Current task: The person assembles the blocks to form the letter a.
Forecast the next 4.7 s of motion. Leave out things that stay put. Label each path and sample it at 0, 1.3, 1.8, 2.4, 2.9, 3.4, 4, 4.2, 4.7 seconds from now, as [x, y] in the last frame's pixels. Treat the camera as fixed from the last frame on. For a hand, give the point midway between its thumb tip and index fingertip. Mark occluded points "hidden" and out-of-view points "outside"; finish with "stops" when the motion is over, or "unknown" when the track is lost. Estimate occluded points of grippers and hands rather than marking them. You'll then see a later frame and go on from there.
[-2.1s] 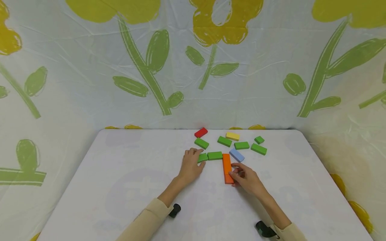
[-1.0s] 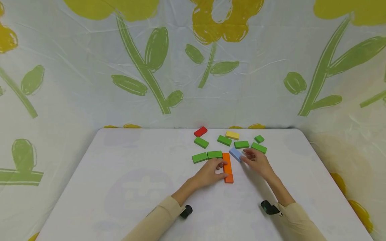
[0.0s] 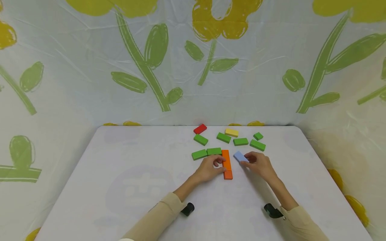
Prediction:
light blue block: [241, 158] [241, 176] [239, 185] [234, 190] [231, 188] stops
left hand: [227, 166] [227, 165] [226, 165] [226, 165] [226, 164] [226, 166] [226, 166] [226, 168] [226, 180]
right hand: [244, 161] [246, 178] [243, 187] [237, 193] [235, 192] [234, 192] [234, 192] [236, 186] [234, 172]

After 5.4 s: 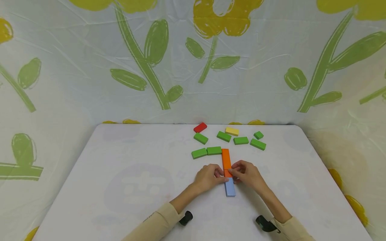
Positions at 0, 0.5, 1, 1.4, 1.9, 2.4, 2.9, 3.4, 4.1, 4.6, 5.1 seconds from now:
green rectangular block: [201, 138] [201, 138] [201, 138] [201, 138] [202, 139] [200, 140] [193, 141] [197, 148] [206, 162] [211, 171] [213, 173]
left hand: [226, 179] [226, 179] [212, 151] [207, 142] [205, 138] [202, 141] [195, 141] [201, 148] [210, 164] [216, 172] [217, 174]

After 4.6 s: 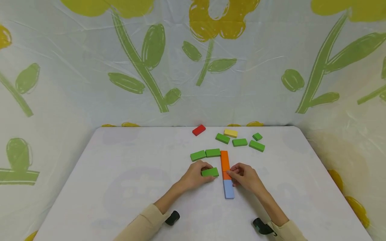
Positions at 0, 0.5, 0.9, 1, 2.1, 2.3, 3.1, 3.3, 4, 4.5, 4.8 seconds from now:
left hand: [215, 174] [216, 176] [215, 175] [216, 175] [218, 172] [217, 167] [212, 145] [214, 142] [223, 135] [222, 139] [220, 140]

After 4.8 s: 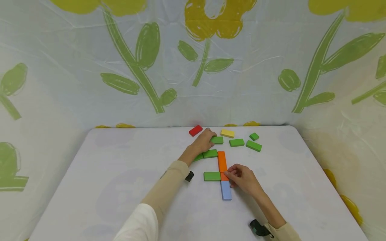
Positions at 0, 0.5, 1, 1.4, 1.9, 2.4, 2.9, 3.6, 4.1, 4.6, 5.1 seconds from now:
green rectangular block: [217, 140] [213, 142] [209, 143] [206, 148] [203, 156] [198, 166] [194, 174] [194, 177] [195, 179] stops
left hand: [217, 140] [213, 140] [209, 143] [205, 148] [202, 157] [197, 166] [192, 174] [194, 180] [195, 182] [194, 174] [195, 156]

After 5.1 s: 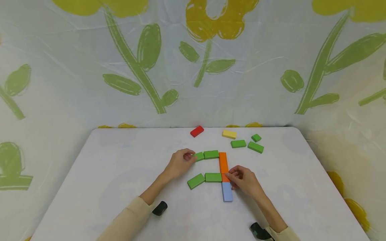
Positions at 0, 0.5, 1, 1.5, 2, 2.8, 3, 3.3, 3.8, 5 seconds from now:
red block: [197, 131] [197, 131] [197, 131] [198, 130] [197, 133] [194, 142] [193, 147] [191, 156] [187, 171] [186, 198]
left hand: [197, 157] [198, 140] [196, 130] [197, 131] [196, 134] [194, 144] [193, 149] [191, 158] [186, 171] [188, 198]

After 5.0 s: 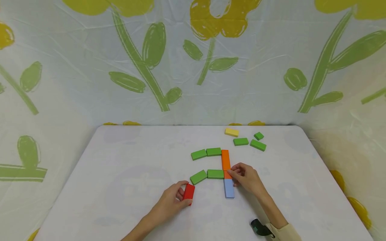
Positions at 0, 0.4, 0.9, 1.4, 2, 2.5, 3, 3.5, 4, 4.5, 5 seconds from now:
left hand: [191, 193] [191, 191] [196, 184] [196, 186] [198, 181] [198, 183] [197, 173] [203, 158] [213, 147] [224, 141] [235, 140]

